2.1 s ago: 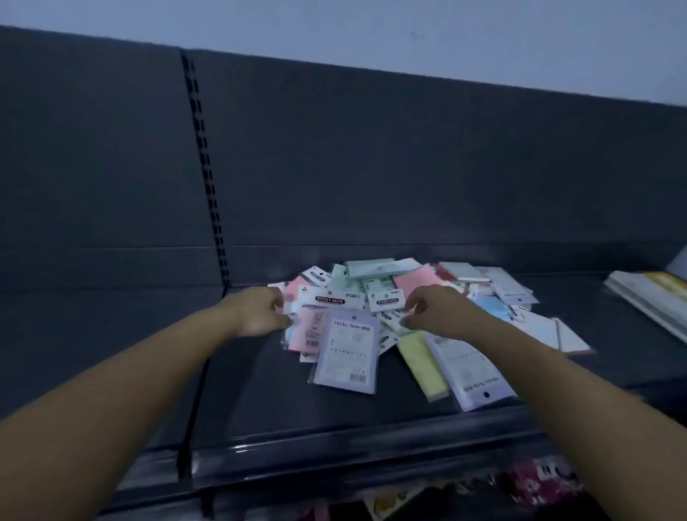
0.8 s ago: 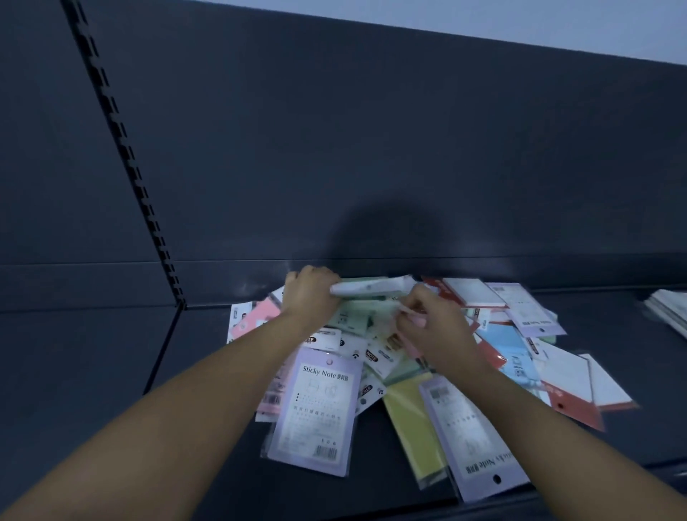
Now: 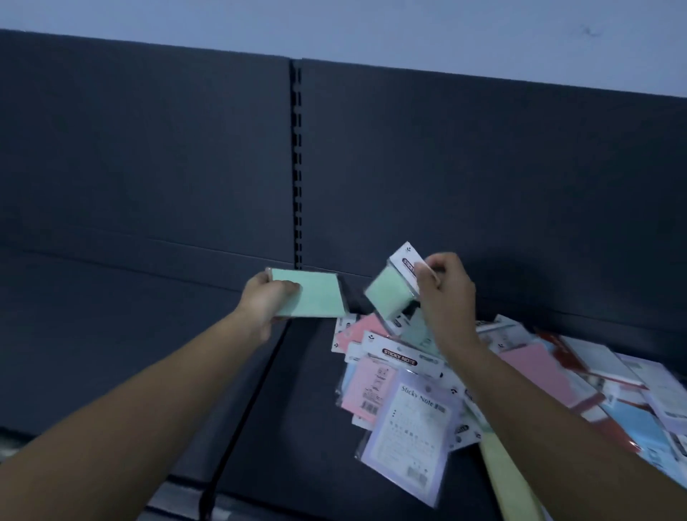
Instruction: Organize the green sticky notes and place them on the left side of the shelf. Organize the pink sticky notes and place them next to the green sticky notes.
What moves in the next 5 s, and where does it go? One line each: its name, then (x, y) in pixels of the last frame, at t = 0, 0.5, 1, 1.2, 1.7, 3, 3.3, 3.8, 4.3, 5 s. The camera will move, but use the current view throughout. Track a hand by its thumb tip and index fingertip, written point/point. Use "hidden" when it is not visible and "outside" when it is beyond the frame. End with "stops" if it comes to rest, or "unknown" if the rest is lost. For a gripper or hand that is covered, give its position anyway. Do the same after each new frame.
wide green sticky note pack: (307, 293) (72, 343) outside outside outside outside outside stops
small green sticky note pack: (396, 283) (123, 300) outside outside outside outside outside stops
left hand: (294, 286)/(289, 277) (80, 301)/(80, 283) outside outside outside outside outside (173, 361)/(207, 333) (320, 395)/(320, 395) (407, 402)/(398, 353)
right hand: (419, 263)/(420, 270) (136, 246)/(143, 253) outside outside outside outside outside outside (326, 499)/(344, 486) (473, 409)/(495, 399)

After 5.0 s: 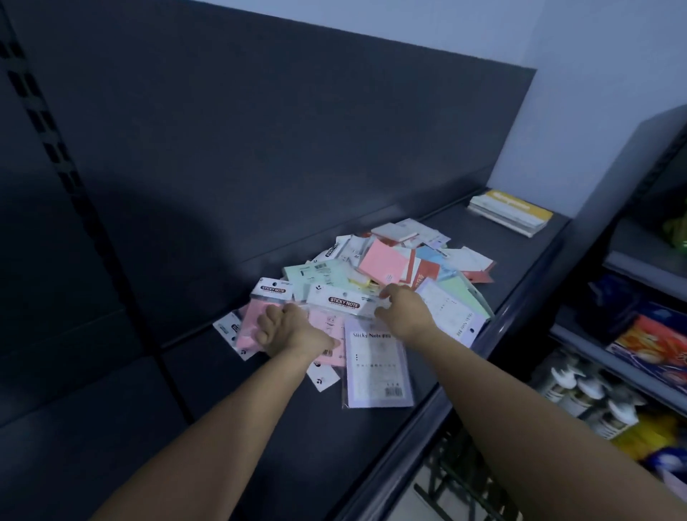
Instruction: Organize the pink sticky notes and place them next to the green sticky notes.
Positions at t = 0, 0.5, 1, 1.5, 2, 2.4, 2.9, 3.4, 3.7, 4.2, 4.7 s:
wide pink sticky note pack: (327, 330) (327, 319) (236, 271) outside hidden hidden hidden hidden hidden hidden hidden
small pink sticky note pack: (384, 263) (372, 256) (329, 260) (24, 456) hidden hidden hidden hidden hidden hidden hidden
left hand: (336, 341)/(298, 314) (327, 314)/(307, 291) (229, 278)/(220, 272) outside unknown
right hand: (379, 307)/(381, 291) (367, 278)/(386, 236) (331, 238)/(337, 222) (51, 429)/(47, 409) unknown

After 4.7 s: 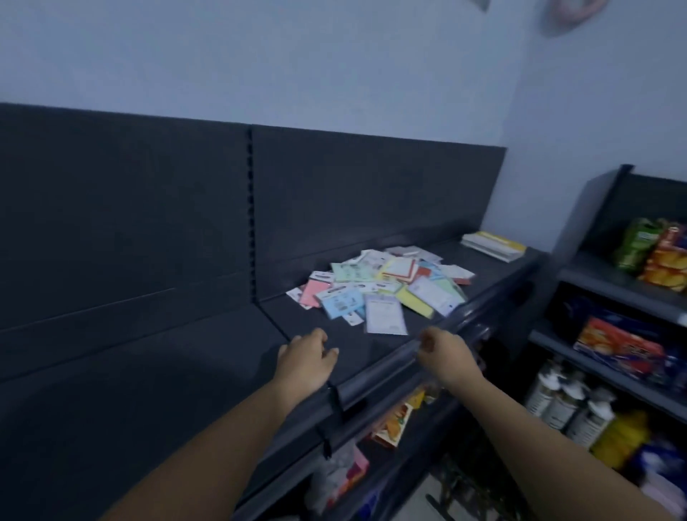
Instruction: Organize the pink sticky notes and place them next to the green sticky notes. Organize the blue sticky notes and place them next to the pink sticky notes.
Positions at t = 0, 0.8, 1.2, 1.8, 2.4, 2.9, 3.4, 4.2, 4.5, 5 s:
blue sticky note pack with barcode: (341, 300) (341, 300) (341, 300) (333, 302) (317, 317) (278, 326) (96, 430) outside outside outside
wide blue sticky note pack: hidden hidden hidden (352, 319) (346, 325) (316, 289) (136, 373) outside outside outside
purple sticky note pack: (385, 315) (385, 315) (385, 315) (399, 302) (400, 312) stops
left hand: (334, 341)/(326, 334) (342, 305)/(334, 292) (342, 310)/(331, 283) (327, 307)/(324, 300) (295, 314)/(301, 319) (251, 336)/(257, 336) (38, 456)/(56, 442) outside outside outside
right hand: (417, 349)/(417, 343) (413, 301)/(411, 299) (361, 315)/(362, 311) (365, 323)/(351, 316) (358, 331)/(340, 302) (312, 280)/(312, 281) (146, 376)/(130, 383) (2, 399)/outside outside outside

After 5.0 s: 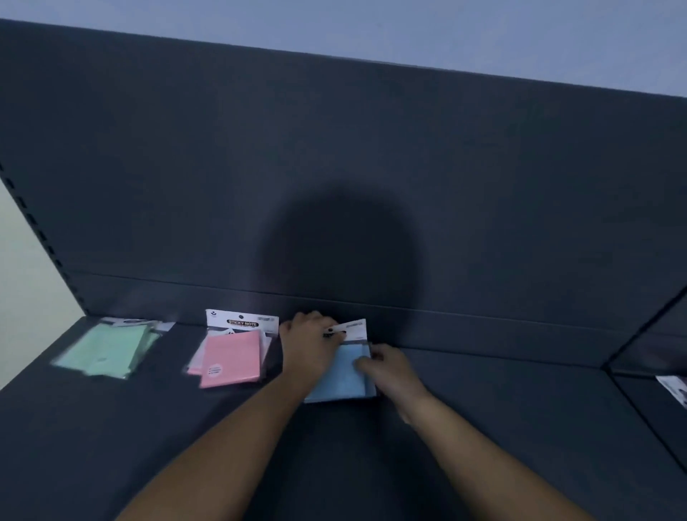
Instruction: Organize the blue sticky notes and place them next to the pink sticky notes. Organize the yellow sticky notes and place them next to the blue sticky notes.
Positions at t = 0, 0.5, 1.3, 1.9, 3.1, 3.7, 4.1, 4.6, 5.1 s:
left hand: (340, 326)/(337, 321) (344, 364)/(332, 336) outside/(681, 486) outside outside outside outside outside outside
right hand: (353, 359)/(346, 359) (358, 354)/(369, 352) outside outside outside outside outside outside outside

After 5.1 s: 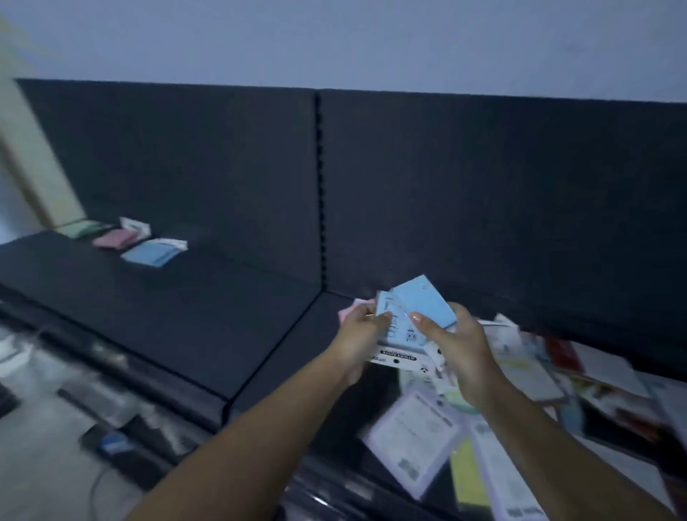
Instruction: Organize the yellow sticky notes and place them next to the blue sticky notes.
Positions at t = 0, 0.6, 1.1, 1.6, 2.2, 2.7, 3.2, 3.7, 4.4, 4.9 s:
small blue sticky note pack: (425, 303) (140, 327) (105, 306) (149, 255) (162, 243) stops
blue sticky note pack with printed back: (401, 331) (114, 342) (78, 318) (132, 262) (156, 256) (155, 256) (156, 250) stops
left hand: (390, 315)/(391, 313) (106, 342)/(118, 330) (67, 320)/(85, 309) (119, 268)/(136, 253) (141, 248)/(150, 242) (146, 248)/(149, 236) (189, 257)/(193, 262) (291, 394)/(304, 402) (399, 360)/(420, 340) (408, 357)/(418, 331)
right hand: (413, 313)/(425, 308) (148, 317)/(153, 310) (111, 298)/(116, 295) (156, 254)/(157, 247) (162, 244)/(172, 239) (161, 239)/(177, 234) (219, 271)/(226, 269) outside (522, 491)/(521, 482) (618, 516)/outside

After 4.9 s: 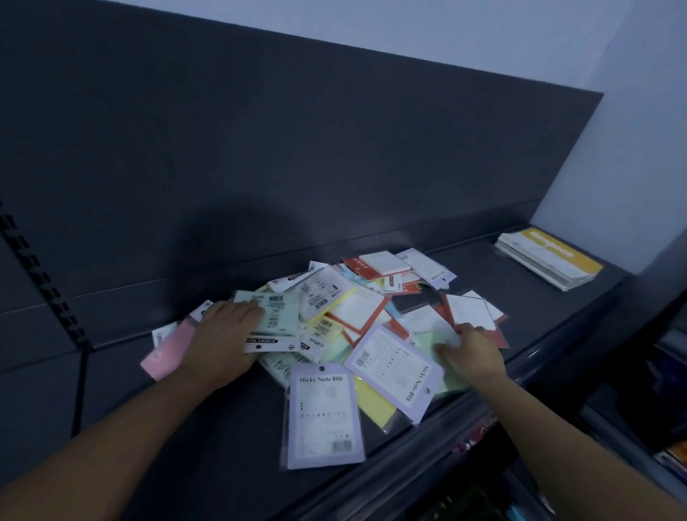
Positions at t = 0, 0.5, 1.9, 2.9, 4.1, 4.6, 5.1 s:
green sticky note pack with barcode: (268, 319) (238, 277) hidden hidden hidden hidden hidden
large green sticky note pack: (443, 356) (435, 285) hidden hidden hidden hidden hidden
left hand: (264, 353)/(256, 321) (228, 272)/(223, 261) unknown
right hand: (438, 347)/(455, 340) (439, 261)/(439, 254) unknown

